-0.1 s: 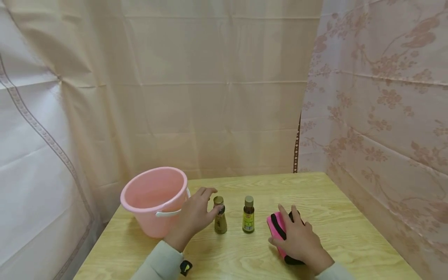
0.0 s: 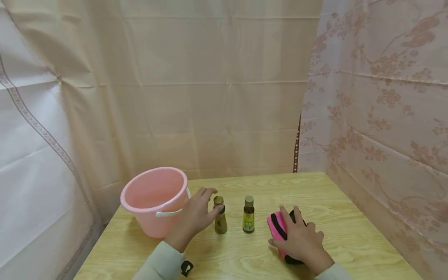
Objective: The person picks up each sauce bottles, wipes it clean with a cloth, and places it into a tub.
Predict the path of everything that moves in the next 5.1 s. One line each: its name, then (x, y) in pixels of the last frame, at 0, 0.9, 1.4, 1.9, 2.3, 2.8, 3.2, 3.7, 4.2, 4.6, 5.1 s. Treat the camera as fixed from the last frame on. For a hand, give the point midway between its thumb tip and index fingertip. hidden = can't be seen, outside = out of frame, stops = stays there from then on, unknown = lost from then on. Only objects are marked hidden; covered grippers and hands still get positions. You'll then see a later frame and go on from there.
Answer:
brown sauce bottle with gold cap: (221, 216) (221, 216) (220, 217) (221, 219) (221, 223) (221, 225) stops
pink cloth with black trim: (286, 236) (285, 236) (285, 236) (286, 236) (284, 234) (279, 239) (268, 248) (259, 242) (256, 236) stops
dark sauce bottle with yellow-green label: (249, 215) (249, 215) (249, 215) (249, 215) (249, 215) (249, 215) (249, 215) (247, 213) (244, 209) (242, 206) (242, 206)
left hand: (221, 199) (222, 201) (225, 200) (225, 203) (226, 208) (224, 213) stops
right hand: (274, 223) (278, 226) (279, 227) (275, 229) (279, 224) (273, 226) (263, 236) (255, 228) (253, 221) (251, 218) (252, 217)

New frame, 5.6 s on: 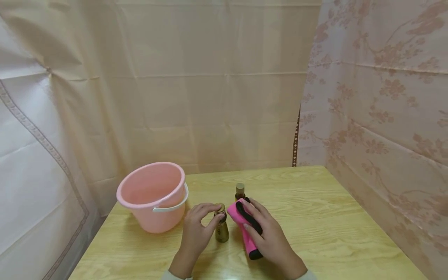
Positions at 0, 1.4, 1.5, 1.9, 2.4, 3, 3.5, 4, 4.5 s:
pink cloth with black trim: (246, 228) (242, 233) (242, 234) (242, 237) (242, 240) (242, 236) (241, 230) (241, 234) (242, 240)
right hand: (243, 214) (235, 224) (234, 224) (235, 226) (236, 229) (237, 224) (237, 220) (236, 224) (236, 227)

